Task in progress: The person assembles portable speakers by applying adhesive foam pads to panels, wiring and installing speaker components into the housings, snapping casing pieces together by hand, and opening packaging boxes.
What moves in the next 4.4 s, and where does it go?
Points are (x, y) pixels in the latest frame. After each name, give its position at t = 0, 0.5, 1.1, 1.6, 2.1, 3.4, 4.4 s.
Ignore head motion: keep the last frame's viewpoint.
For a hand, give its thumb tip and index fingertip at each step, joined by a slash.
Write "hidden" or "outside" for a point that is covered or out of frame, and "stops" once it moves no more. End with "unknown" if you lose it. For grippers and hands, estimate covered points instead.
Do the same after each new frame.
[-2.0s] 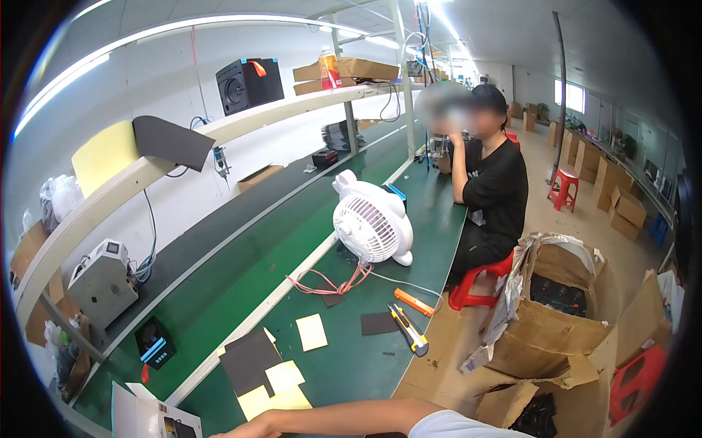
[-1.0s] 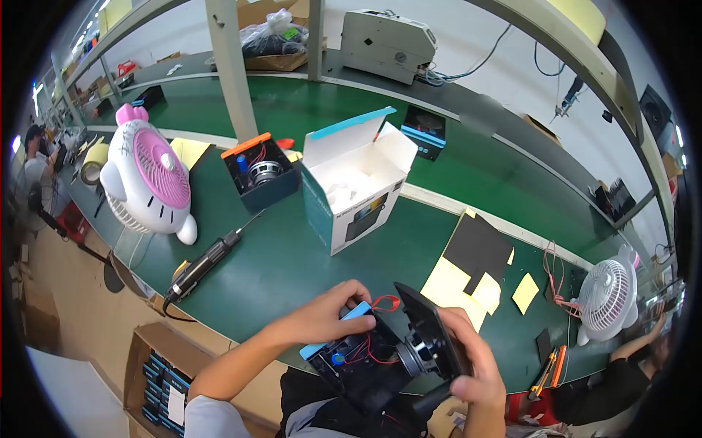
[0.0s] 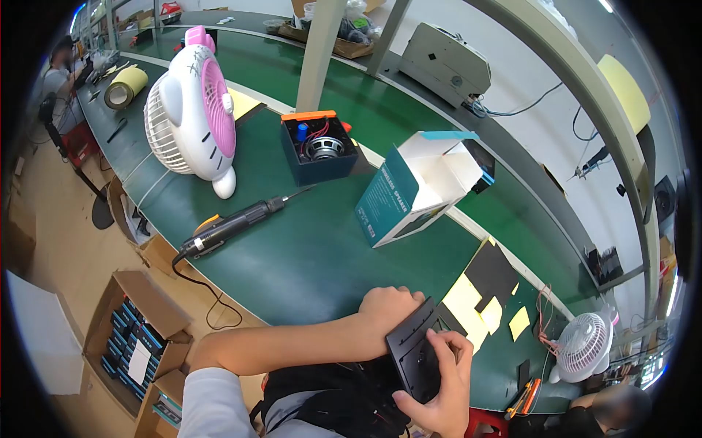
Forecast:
black speaker housing with blue trim: (378, 367) (365, 335) (380, 338) (415, 365) (452, 362) (476, 188) (465, 174)
black front panel with speaker driver: (419, 353) (394, 351) (396, 348) (417, 376) (449, 391) (481, 181) (465, 166)
black speaker housing with blue trim: (480, 166) (480, 166) (480, 166) (480, 166) (480, 166) (480, 166) (522, 209)
left hand: (403, 331)/(408, 303) (368, 305)/(386, 304) (371, 324)/(372, 316) (421, 336)/(422, 331) (460, 403)/(441, 317) (592, 271)/(584, 219) (516, 241)/(538, 216)
right hand: (397, 397)/(432, 333) (378, 396)/(387, 346) (368, 392)/(385, 342) (437, 336)/(427, 317) (458, 407)/(487, 333) (510, 184)/(489, 182) (508, 183)/(511, 180)

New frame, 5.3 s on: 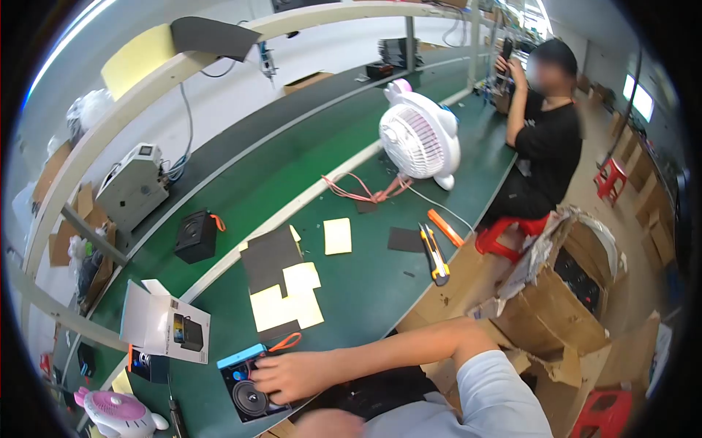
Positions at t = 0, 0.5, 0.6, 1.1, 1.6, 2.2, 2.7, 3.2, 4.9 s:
black speaker housing with blue trim: (250, 383) hidden hidden hidden hidden hidden hidden hidden (235, 369)
stack of black plastic panels: hidden hidden hidden (515, 402) (495, 391) (488, 390) hidden hidden (498, 390)
left hand: (356, 437)/(358, 426) (403, 397)/(407, 395) (396, 383)/(396, 382) (438, 365)/(439, 354) (472, 366)/(466, 356) (467, 366)/(463, 355) (467, 363)/(465, 352) (459, 361)/(457, 351) (461, 340)/(481, 346)
right hand: (283, 398)/(274, 397) (486, 384)/(486, 377) (512, 401)/(515, 396) (497, 409)/(503, 408) (479, 383)/(503, 388) (491, 381)/(494, 381) (493, 388)/(501, 385) (493, 392)/(503, 391) outside

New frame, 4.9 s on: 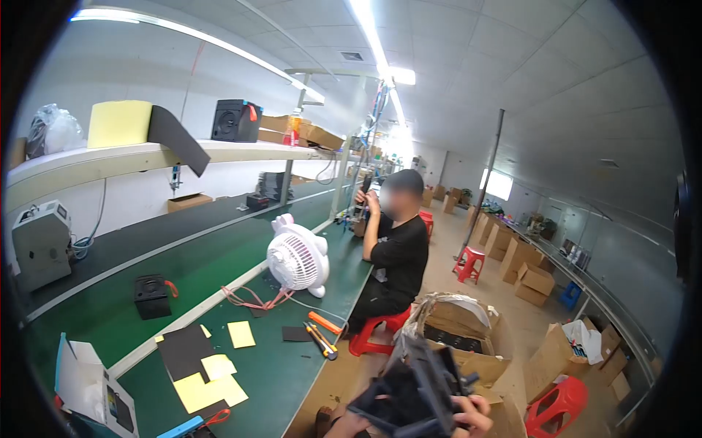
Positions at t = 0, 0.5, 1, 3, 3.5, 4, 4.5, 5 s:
black speaker housing with blue trim: (189, 431) (189, 431) (189, 431) (189, 431) (189, 431) (189, 431) outside outside
stack of black plastic panels: (411, 394) (311, 348) (255, 311) stops
black front panel with round hole: hidden hidden (244, 343) hidden hidden (262, 414) (257, 413) (244, 428)

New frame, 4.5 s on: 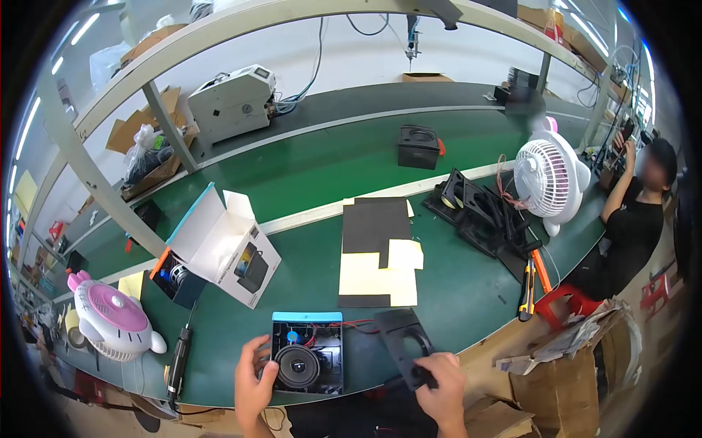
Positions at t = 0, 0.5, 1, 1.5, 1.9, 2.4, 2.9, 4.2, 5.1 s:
round speaker driver: (297, 367) (301, 367) (315, 372) (331, 377) (369, 333) (368, 347) (370, 345) (369, 336) (375, 346)
black front panel with round hole: (408, 346) (379, 351) (386, 348) (386, 348) (386, 348) (374, 343) (376, 340) (369, 321) (382, 332)
left hand: (275, 362)/(266, 341) (316, 374)/(290, 355) (320, 368)/(313, 366) (299, 380)/(314, 367) (377, 429)/(389, 417) (391, 411)/(386, 385) (388, 407)/(389, 380) (395, 395)/(404, 383) (399, 397)/(405, 378)
right hand: (417, 374)/(422, 361) (395, 378)/(413, 355) (404, 374)/(424, 351) (342, 417)/(358, 361) (383, 357)/(362, 325) (367, 363)/(363, 328) (375, 360)/(369, 327) (378, 358)/(364, 335) (385, 361)/(370, 334)

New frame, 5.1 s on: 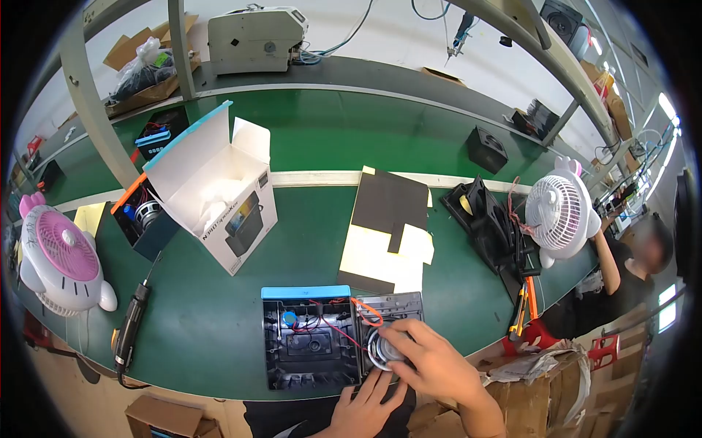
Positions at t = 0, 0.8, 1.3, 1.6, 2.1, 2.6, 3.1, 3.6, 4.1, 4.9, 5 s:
black speaker housing with blue trim: (310, 337) (310, 337) (310, 337) (310, 337) (310, 337) (310, 337) (310, 337) (310, 337) (302, 341) (325, 377) (324, 376)
black front panel with round hole: (392, 332) (391, 330) (390, 327) (392, 326) (394, 337) (391, 337) (390, 336) (383, 330) (392, 316) stops
small black foam pad: hidden hidden hidden hidden hidden (390, 287) (398, 341) hidden hidden hidden hidden
left hand: (392, 402)/(402, 383) (388, 402)/(402, 382) (384, 400)/(402, 381) (387, 403)/(404, 385) (394, 404)/(404, 380) (389, 408)/(404, 381) (391, 409)/(406, 382) (391, 408)/(400, 387) (303, 296)/(275, 297) (290, 353)/(291, 337) (289, 349)/(287, 339)
right hand: (395, 366)/(385, 334) (394, 359)/(386, 329) (394, 361)/(381, 331) (394, 364)/(383, 334) (393, 293)/(394, 285) (395, 287)/(402, 280) (403, 346)/(405, 336) (384, 381)/(403, 336) (328, 342)/(340, 332) (318, 353)/(322, 345) (335, 352)/(343, 340)

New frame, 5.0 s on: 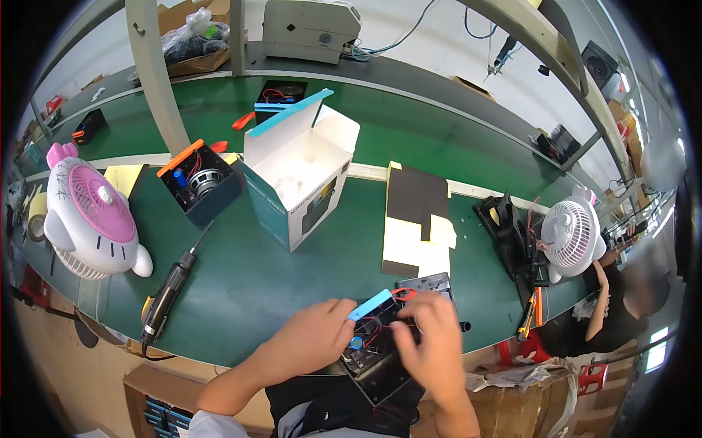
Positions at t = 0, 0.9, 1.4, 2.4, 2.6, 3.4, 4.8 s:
round speaker driver: (437, 322) (464, 324) (457, 324) (436, 315) stops
black front panel with round hole: (430, 293) (457, 309) (451, 311) (427, 308) (429, 307) (433, 310) (441, 307)
left hand: (351, 323)/(348, 314) (379, 323)/(385, 318) (367, 323)/(381, 315) (376, 327)/(376, 314) (374, 324)/(376, 315) (356, 325)/(370, 324) (353, 323)/(359, 327)
right hand: (397, 326)/(407, 314) (478, 335)/(485, 334) (475, 333)/(481, 331) (449, 325)/(456, 317) (449, 326)/(457, 316) (451, 326)/(457, 318) (379, 336)/(383, 327)

